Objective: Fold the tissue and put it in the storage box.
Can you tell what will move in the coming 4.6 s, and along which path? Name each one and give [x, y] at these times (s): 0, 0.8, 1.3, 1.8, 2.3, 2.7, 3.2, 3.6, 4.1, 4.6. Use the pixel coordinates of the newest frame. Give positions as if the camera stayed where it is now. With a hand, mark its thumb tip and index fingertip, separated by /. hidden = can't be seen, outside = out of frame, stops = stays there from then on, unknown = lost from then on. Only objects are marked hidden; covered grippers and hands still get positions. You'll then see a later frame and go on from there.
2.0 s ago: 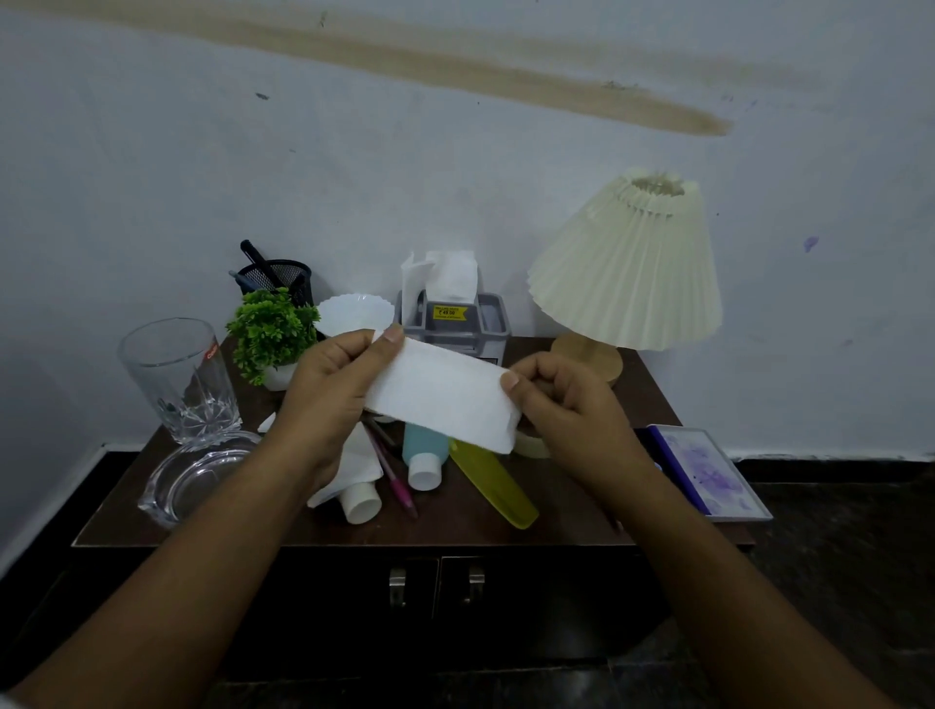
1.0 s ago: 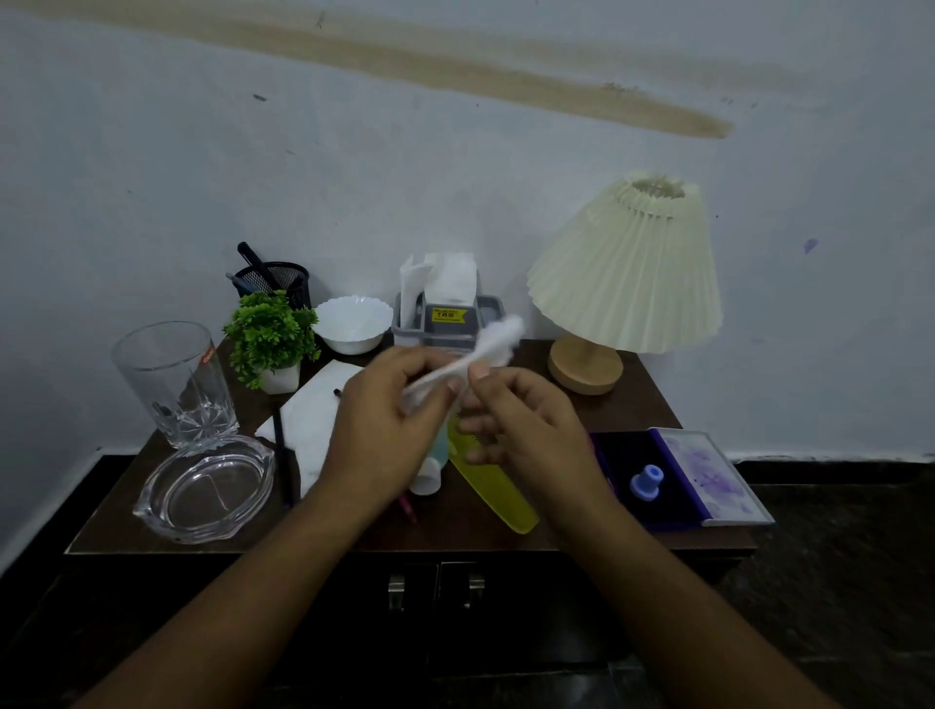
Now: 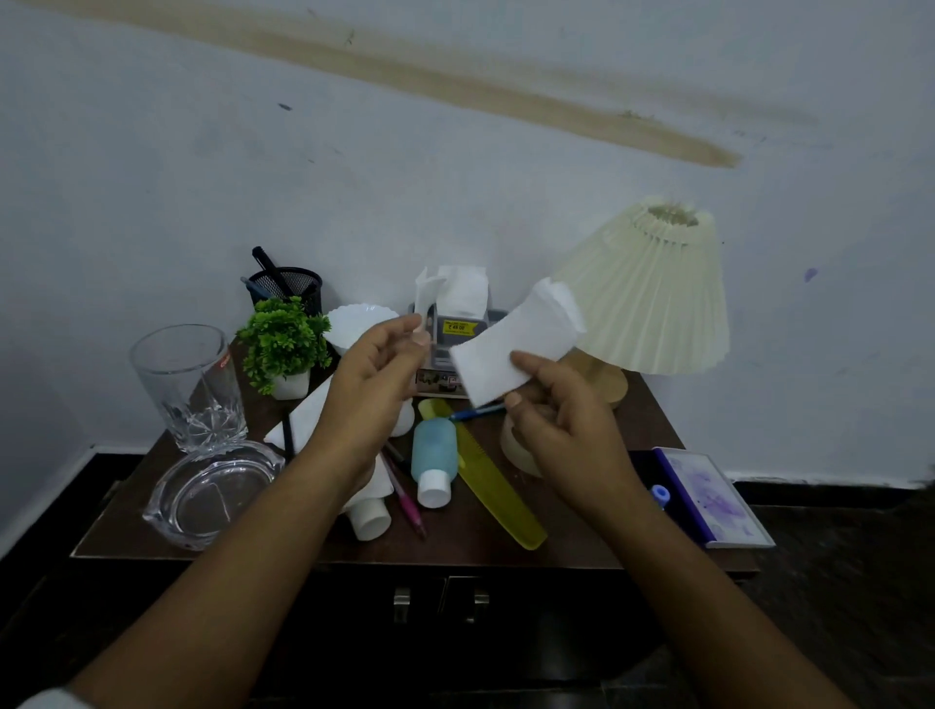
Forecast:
white folded tissue: [516, 344] [521, 301] [511, 304] [517, 294] [500, 298] [492, 302] stops
white folded tissue: [374, 481] [374, 481] [374, 481] [374, 481] [374, 481] [374, 481] [374, 481] [332, 472] [437, 431] [459, 414]
left hand: [424, 336]/[426, 316] [405, 303]/[432, 311] [407, 305]/[433, 313] [410, 308]/[429, 314] [411, 311]/[430, 316] [404, 309]/[429, 322] [373, 315]/[404, 333] [329, 328]/[362, 350] [435, 379]/[450, 360] [456, 385]/[456, 361]
right hand: [512, 396]/[513, 353] [474, 358]/[490, 339] [471, 350]/[489, 336] [464, 337]/[491, 319] [465, 362]/[483, 315] [483, 406]/[492, 365] [438, 465]/[441, 426] [394, 470]/[371, 458] [485, 372]/[482, 371] [485, 397]/[483, 404]

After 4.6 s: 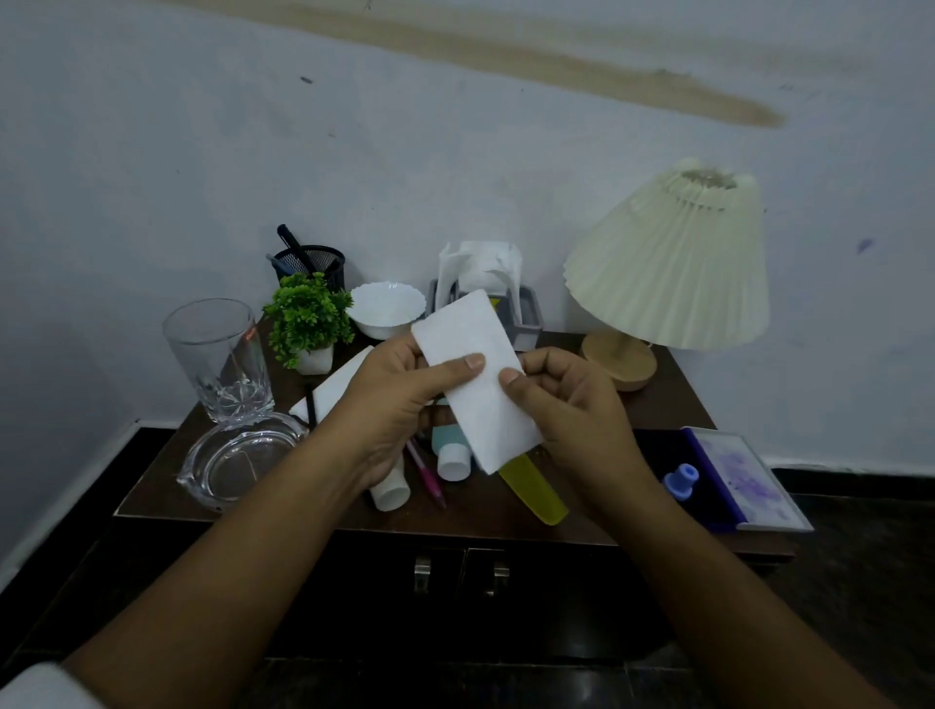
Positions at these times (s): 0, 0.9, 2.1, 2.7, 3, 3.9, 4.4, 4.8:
white folded tissue: [476, 380] [489, 424] [496, 378] [493, 372] [466, 326] [496, 265] [489, 276] [486, 281]
left hand: [476, 357]/[476, 334] [480, 368]/[483, 372] [480, 381]/[450, 286] [455, 381]/[480, 358] [435, 359]/[457, 332] [461, 301]/[479, 271] [467, 312]/[479, 287] [469, 311]/[479, 282]
right hand: [506, 371]/[504, 378] [504, 396]/[498, 418] [519, 389]/[524, 376] [503, 396]/[488, 386] [487, 336]/[470, 331] [508, 308]/[502, 277] [508, 323]/[492, 303] [508, 318]/[496, 298]

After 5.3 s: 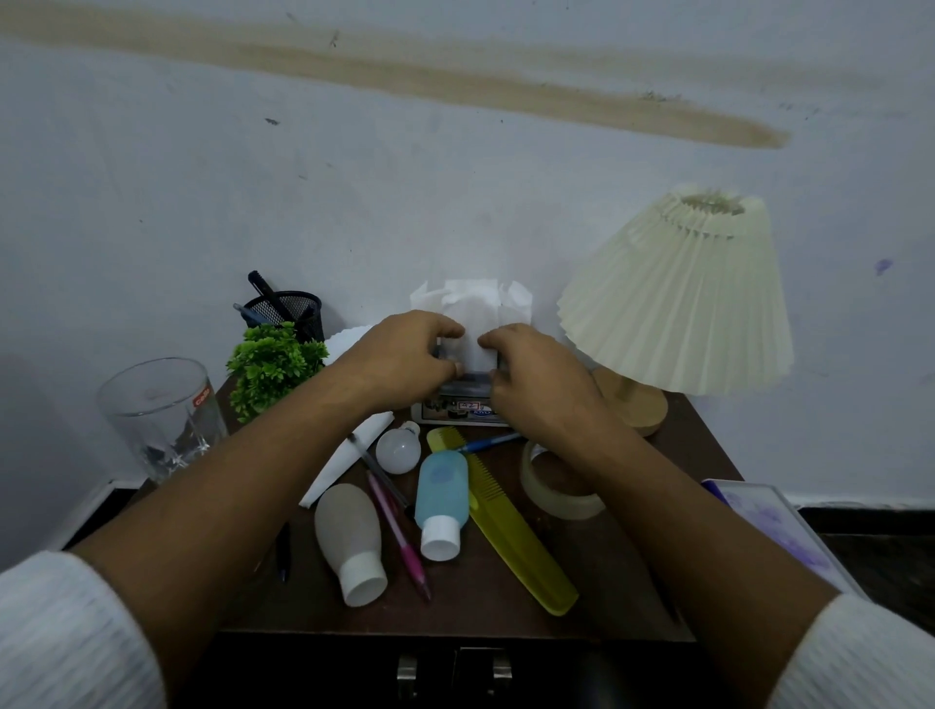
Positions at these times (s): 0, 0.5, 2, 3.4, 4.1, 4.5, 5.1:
white folded tissue: [345, 456] hidden [292, 408] [485, 542] [480, 535] [433, 488] [470, 516]
left hand: [458, 359]/[460, 317] [394, 413]/[405, 375] [231, 350]/[261, 333] [485, 496]/[491, 452] [461, 460]/[475, 458] [399, 402]/[412, 415] [432, 436]/[444, 437]
right hand: [501, 374]/[487, 343] [512, 440]/[486, 403] [341, 384]/[342, 392] [508, 458]/[512, 450] [465, 476]/[472, 492] [490, 469]/[486, 500] [483, 472]/[486, 447]

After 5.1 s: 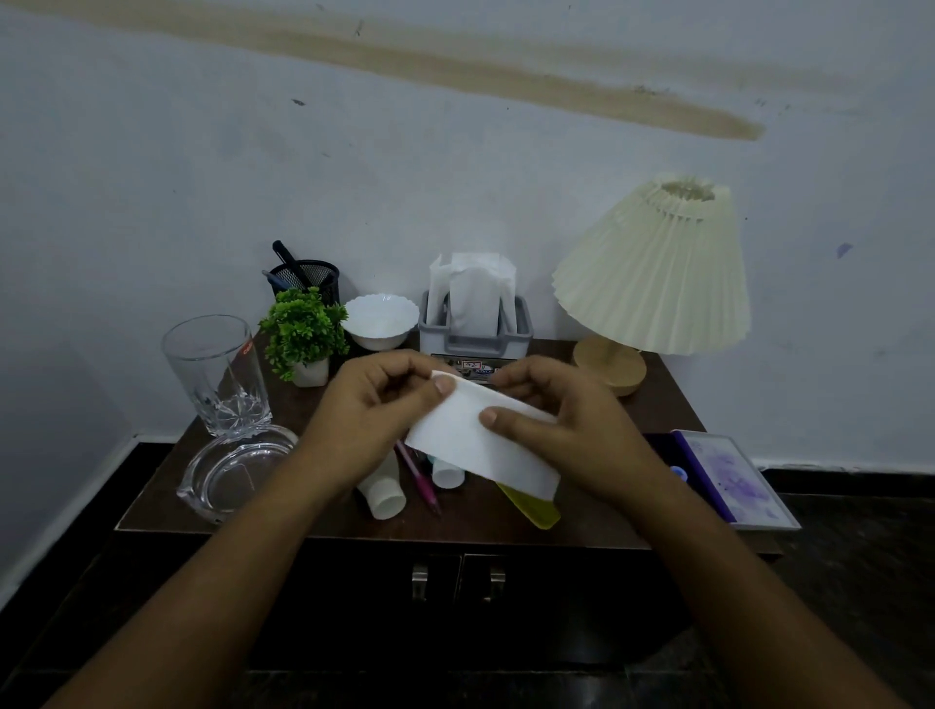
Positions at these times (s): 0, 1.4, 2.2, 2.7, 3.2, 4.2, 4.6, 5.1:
white folded tissue: [479, 436] [456, 397] [476, 351] [485, 273] [485, 291] [488, 295] [486, 304] [483, 307]
left hand: [447, 379]/[456, 381] [452, 382]/[458, 369] [437, 396]/[449, 360] [441, 339]/[466, 302] [446, 355]/[465, 322] [459, 343]/[466, 311] [466, 334]/[467, 299] [467, 338]/[468, 300]
right hand: [488, 408]/[490, 391] [468, 422]/[470, 404] [499, 388]/[476, 366] [506, 352]/[489, 327] [484, 382]/[476, 352] [476, 373]/[477, 350] [510, 333]/[505, 316] [509, 347]/[505, 329]

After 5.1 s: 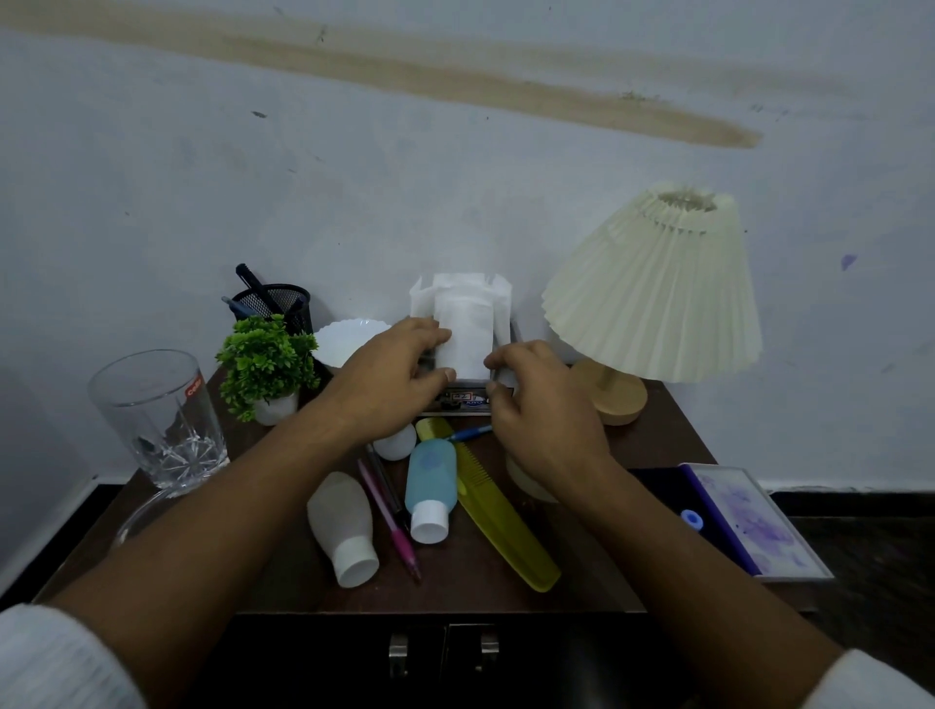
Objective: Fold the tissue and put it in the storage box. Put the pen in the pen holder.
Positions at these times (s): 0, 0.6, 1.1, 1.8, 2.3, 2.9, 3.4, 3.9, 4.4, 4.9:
white folded tissue: [465, 333] [463, 310] stops
gray plastic storage box: [463, 384] [464, 375] [473, 357] [461, 357] stops
light blue squeeze bottle: [431, 487] [431, 487] [431, 487] [431, 487] [430, 480] [481, 398] [490, 357] [478, 369] [479, 371] [459, 381]
beige squeeze bottle: [342, 525] [342, 525] [342, 525] [342, 525] [342, 525] [341, 528] [367, 381] [434, 363] [430, 370] [420, 373]
left hand: [449, 367]/[450, 325] [421, 369]/[413, 340] [439, 360]/[419, 328] [413, 358]/[410, 337] [356, 446]/[371, 422] [308, 525]/[374, 484] [372, 394]/[366, 348] [432, 366]/[432, 347] [435, 378]/[420, 374] [387, 394]/[375, 364]
right hand: [496, 377]/[491, 357] [505, 384]/[517, 352] [504, 374]/[521, 333] [490, 392]/[496, 363] [401, 495]/[451, 450] [447, 424]/[461, 408] [477, 365]/[494, 340] [476, 373]/[491, 350] [479, 381]/[495, 359] [460, 417]/[478, 385]

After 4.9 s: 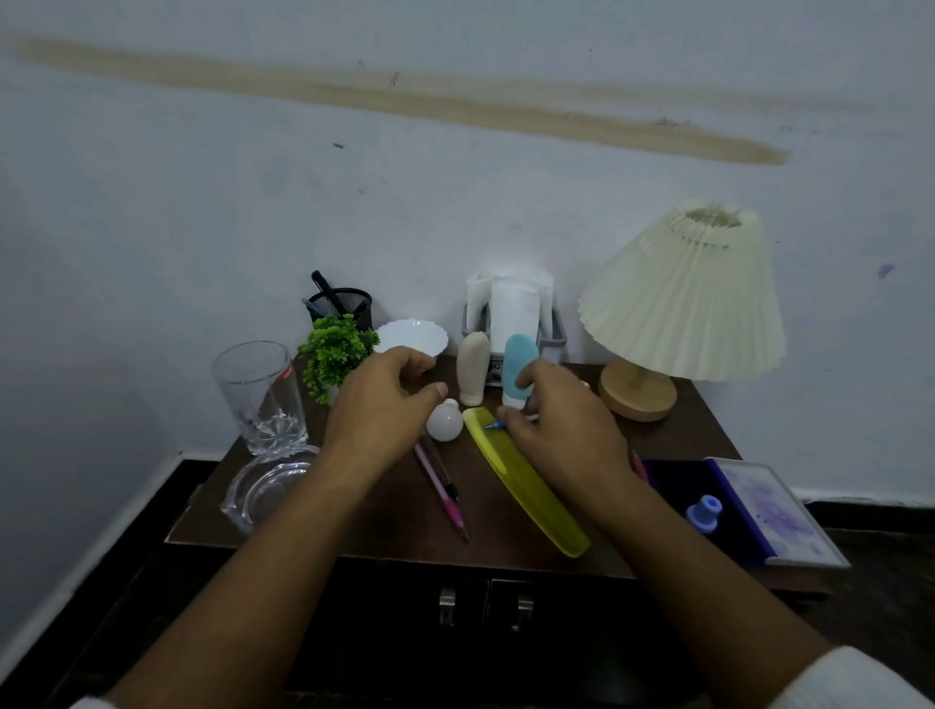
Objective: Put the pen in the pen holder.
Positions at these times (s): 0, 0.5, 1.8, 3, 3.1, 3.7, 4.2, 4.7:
blue pen: [497, 425] hidden [368, 400] [384, 377] [379, 379] [326, 394] [290, 244] [308, 296]
pink pen: [441, 491] [441, 491] [441, 491] [451, 463] [449, 467] [427, 362] [355, 256] [352, 299]
left hand: [442, 382]/[432, 357] [405, 406]/[407, 388] [366, 361]/[375, 372] [409, 362]/[434, 384] [395, 353]/[432, 378] [341, 267]/[375, 278] [284, 199]/[297, 199] [315, 272]/[324, 273]
right hand: [503, 405]/[519, 377] [504, 447]/[492, 419] [424, 468]/[444, 442] [436, 412]/[429, 412] [444, 410]/[439, 399] [444, 306]/[439, 297] [376, 225]/[376, 221] [359, 280]/[349, 289]

